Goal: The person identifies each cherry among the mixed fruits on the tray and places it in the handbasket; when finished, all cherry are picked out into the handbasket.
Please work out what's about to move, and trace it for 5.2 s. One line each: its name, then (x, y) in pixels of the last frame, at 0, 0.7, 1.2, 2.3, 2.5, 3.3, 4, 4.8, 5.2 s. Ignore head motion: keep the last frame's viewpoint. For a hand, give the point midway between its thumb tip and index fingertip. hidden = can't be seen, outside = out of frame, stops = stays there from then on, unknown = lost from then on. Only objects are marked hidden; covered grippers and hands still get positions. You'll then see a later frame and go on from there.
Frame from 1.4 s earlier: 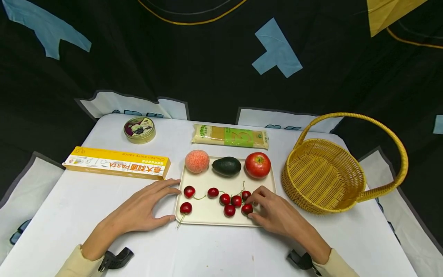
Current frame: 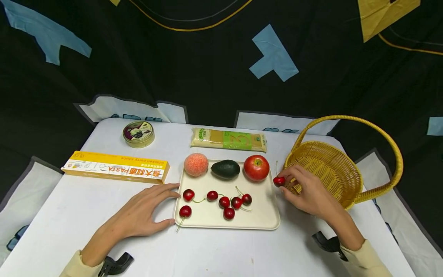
red cherry: (279, 181) (300, 171) (304, 169) stops
right hand: (274, 185) (294, 173) (299, 170) (301, 168) (301, 167) (296, 169) (270, 182) (246, 199) (239, 202)

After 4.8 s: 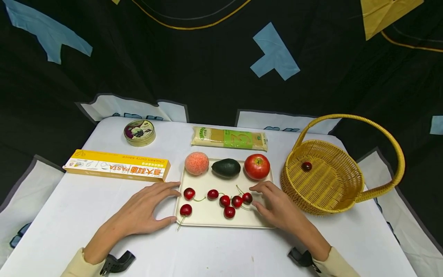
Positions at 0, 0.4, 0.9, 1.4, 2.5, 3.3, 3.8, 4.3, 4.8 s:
red cherry: (247, 199) (247, 199) (250, 201) (260, 192) (297, 172) (303, 171) stops
right hand: (246, 198) (240, 201) (243, 203) (254, 195) (291, 173) (296, 172) stops

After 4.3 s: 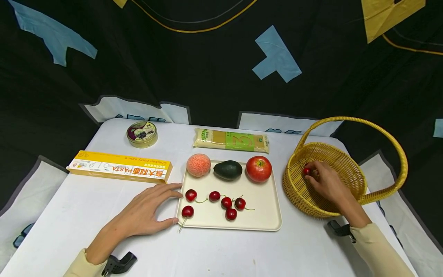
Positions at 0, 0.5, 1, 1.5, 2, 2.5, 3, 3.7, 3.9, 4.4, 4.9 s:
red cherry: (239, 204) (239, 204) (239, 204) (239, 204) (239, 204) (239, 204) (239, 204) (239, 204) (240, 204) (244, 206) (252, 200)
right hand: (299, 172) (299, 173) (300, 171) (301, 171) (300, 170) (284, 175) (258, 188) (236, 204) (234, 206) (235, 207) (244, 202)

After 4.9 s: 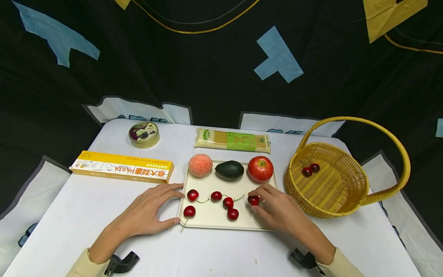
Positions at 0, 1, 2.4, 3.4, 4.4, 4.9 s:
red cherry: (253, 200) (291, 180) (304, 175) stops
right hand: (246, 202) (284, 181) (296, 174) (298, 175) (273, 174) (251, 188)

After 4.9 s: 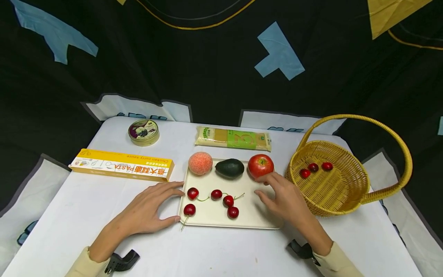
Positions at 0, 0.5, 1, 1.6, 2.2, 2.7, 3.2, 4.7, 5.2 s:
red cherry: (233, 212) (233, 212) (232, 213) (237, 214) (263, 190) (289, 177) (301, 173) stops
right hand: (251, 187) (235, 203) (226, 215) (228, 216) (256, 193) (281, 179) (293, 175) stops

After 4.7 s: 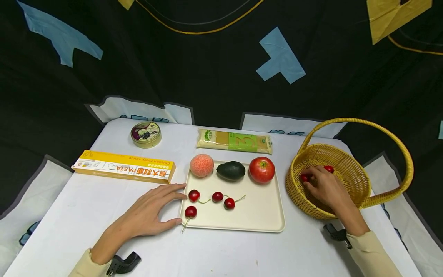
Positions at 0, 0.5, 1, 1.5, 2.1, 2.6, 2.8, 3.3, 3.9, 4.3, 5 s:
red cherry: (229, 204) (229, 204) (229, 204) (229, 204) (229, 204) (229, 204) (229, 204) (229, 204) (233, 209) (239, 202) (284, 179)
right hand: (297, 178) (297, 178) (295, 170) (278, 170) (246, 183) (231, 197) (228, 201) (225, 206) (225, 210) (231, 204) (275, 180)

